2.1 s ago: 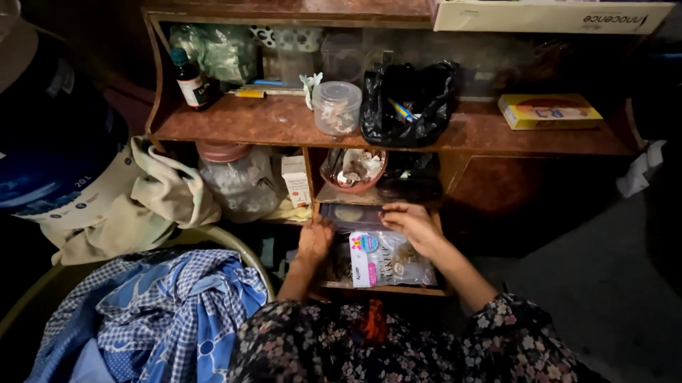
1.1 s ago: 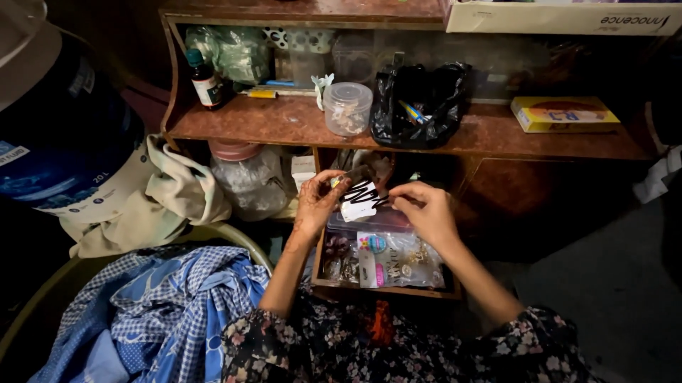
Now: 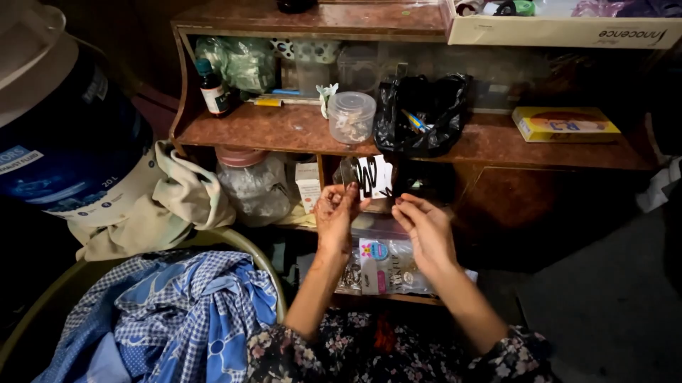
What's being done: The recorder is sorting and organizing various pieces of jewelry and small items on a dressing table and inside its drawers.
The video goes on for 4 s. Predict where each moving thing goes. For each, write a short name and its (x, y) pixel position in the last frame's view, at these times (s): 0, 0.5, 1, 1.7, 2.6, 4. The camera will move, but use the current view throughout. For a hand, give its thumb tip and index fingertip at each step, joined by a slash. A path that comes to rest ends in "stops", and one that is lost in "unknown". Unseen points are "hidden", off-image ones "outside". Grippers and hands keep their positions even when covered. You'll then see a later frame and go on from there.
white card of black hair clips: (374, 177) (371, 182) (371, 186) (367, 202) (371, 207) (353, 239)
clear plastic wrapper: (355, 174) (354, 177) (354, 179) (354, 209) (360, 225) (318, 259)
left hand: (353, 187)/(347, 191) (359, 200)/(351, 206) (357, 208)/(351, 211) (357, 210)/(351, 201) (366, 204)/(364, 198) (318, 232)/(318, 230)
right hand: (405, 205)/(403, 198) (405, 207)/(405, 200) (400, 208)/(401, 202) (389, 211)/(394, 206) (376, 210)/(371, 206) (365, 237)/(362, 231)

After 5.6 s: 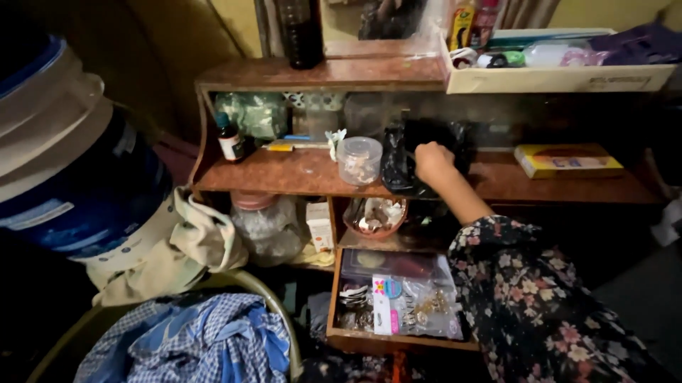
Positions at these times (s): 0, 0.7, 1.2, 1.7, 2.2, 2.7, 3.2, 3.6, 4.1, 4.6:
small blue and yellow box: hidden (416, 149) (422, 136) (426, 179) (411, 198) (408, 196) (428, 204) (470, 274) (464, 331) (464, 331)
left hand: outside (423, 207)/(423, 202) (410, 190)/(408, 176) (411, 195)/(415, 163) (402, 215)/(400, 185) (396, 216)/(392, 187) (416, 219)/(417, 191) (433, 300)/(426, 265) (422, 339)/(428, 313) (419, 342)/(425, 317)
right hand: (423, 163)/(424, 159) (423, 148)/(422, 145) (421, 143)/(426, 134) (445, 161)/(430, 164) (429, 190)/(416, 180) (428, 183)/(415, 177) (442, 198)/(436, 184) (478, 262)/(481, 252) (460, 297)/(458, 291) (458, 311)/(453, 303)

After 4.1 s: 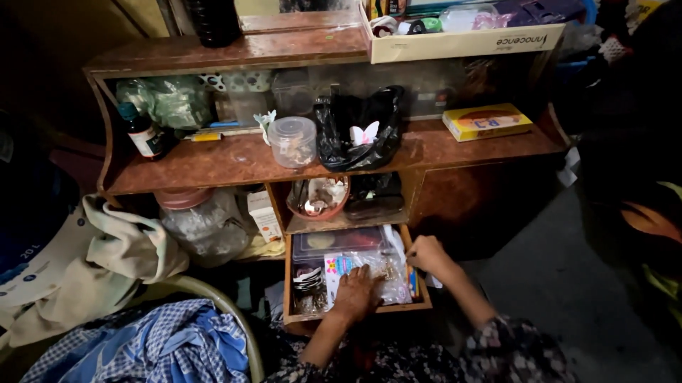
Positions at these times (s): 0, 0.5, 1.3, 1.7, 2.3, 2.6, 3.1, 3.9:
green butterfly with white underside: (364, 134) (364, 134) (364, 134) (364, 134) (356, 142) (352, 140) (347, 154) (335, 186)
left hand: (379, 302)/(383, 278) (377, 305)/(380, 281) (372, 304)/(372, 282) (359, 278)/(360, 265) (358, 281)/(360, 270) (356, 283)/(358, 269) (355, 284)/(358, 270) (323, 197)/(322, 200)
right hand: (409, 258)/(407, 252) (408, 271)/(404, 264) (408, 258)/(407, 251) (380, 142)/(371, 135) (368, 150)/(365, 138) (364, 144)/(361, 138) (359, 149)/(365, 143) (358, 194)/(353, 191)

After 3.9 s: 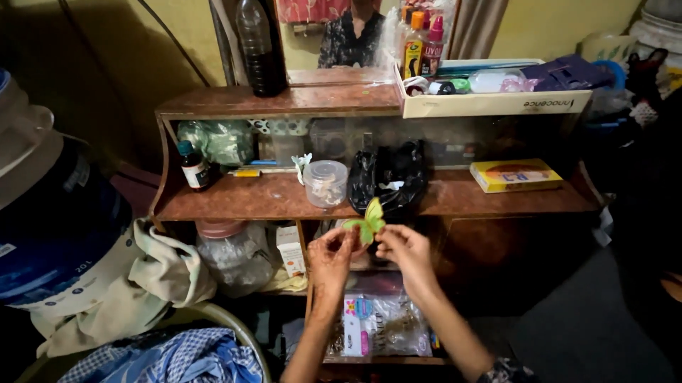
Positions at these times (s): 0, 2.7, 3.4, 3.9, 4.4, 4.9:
green butterfly with white underside: (368, 222) (292, 62) (294, 64) (285, 49) stops
left hand: (353, 232)/(352, 235) (281, 73)/(276, 74) (283, 67)/(278, 67) (321, 182)/(316, 184) (336, 323)/(330, 322) (343, 305)/(338, 299)

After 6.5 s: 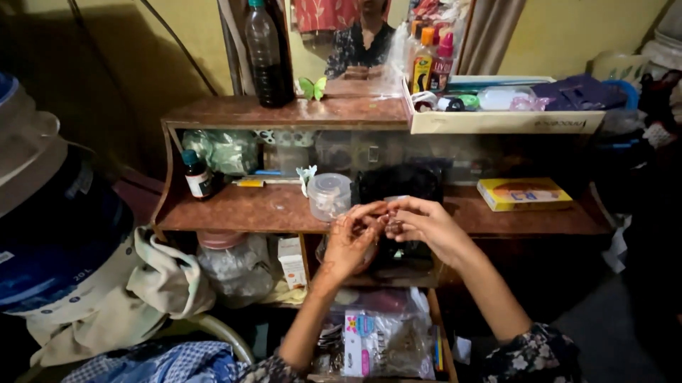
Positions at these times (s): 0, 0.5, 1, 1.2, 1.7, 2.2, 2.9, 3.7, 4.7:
small clear hair clip: (386, 218) (374, 248) (375, 237) (399, 206) hidden hidden hidden hidden hidden
white card with pink clips: (394, 202) (394, 202) (394, 202) (394, 202) (394, 202) (394, 202) (394, 202) (394, 202) (399, 181)
small peach flower clip: hidden hidden hidden hidden (396, 214) (396, 214) (396, 214) (395, 209) (413, 186)
left hand: (380, 220)/(380, 204) (368, 252)/(373, 240) (368, 246)/(365, 227) (378, 239)/(378, 216) (369, 246)/(375, 238) (364, 254)/(368, 245) (357, 251)/(362, 246) (372, 243)/(377, 239) (386, 191)/(387, 187)
right hand: (399, 212)/(389, 208) (381, 235)/(375, 240) (377, 246)/(385, 220) (397, 210)/(407, 190) (469, 101)/(468, 99) (482, 107)/(479, 103) (421, 158)/(415, 155) (395, 214)/(396, 208) (416, 190)/(414, 187)

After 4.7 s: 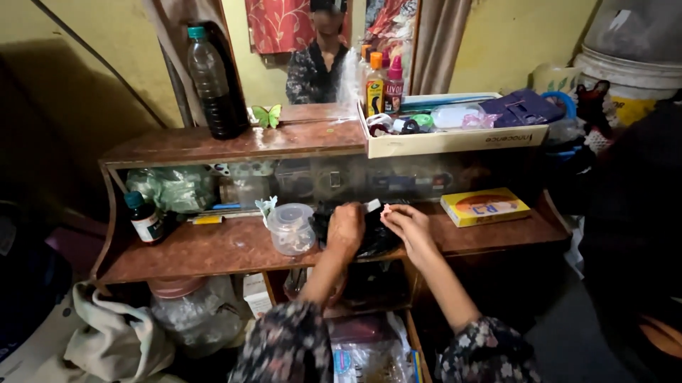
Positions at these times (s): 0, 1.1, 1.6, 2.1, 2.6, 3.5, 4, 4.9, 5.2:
white card with pink clips: (372, 205) (360, 227) (308, 229) (297, 243) (307, 241) (311, 245) (306, 245) (329, 248) (336, 250)
small peach flower clip: (386, 211) (370, 221) (313, 218) (303, 232) (313, 229) (316, 233) (309, 233) (336, 239) (345, 242)
small peach flower clip: hidden hidden hidden hidden hidden hidden (351, 212) (346, 259) (348, 261)
black plastic bag: (368, 229) (368, 229) (357, 227) (352, 223) (352, 222) (353, 211) stops
left hand: (360, 217)/(360, 213) (355, 233)/(358, 237) (304, 238)/(307, 242) (294, 254)/(293, 253) (304, 250)/(308, 249) (309, 253)/(313, 253) (304, 254)/(308, 254) (320, 261)/(313, 247) (328, 261)/(317, 248)
right hand: (390, 213)/(388, 210) (377, 223)/(376, 210) (364, 226)/(361, 218) (334, 273)/(324, 256) (334, 245)/(328, 240) (326, 222)/(329, 224) (353, 218)/(351, 210) (356, 261)/(351, 257) (353, 261)/(350, 257)

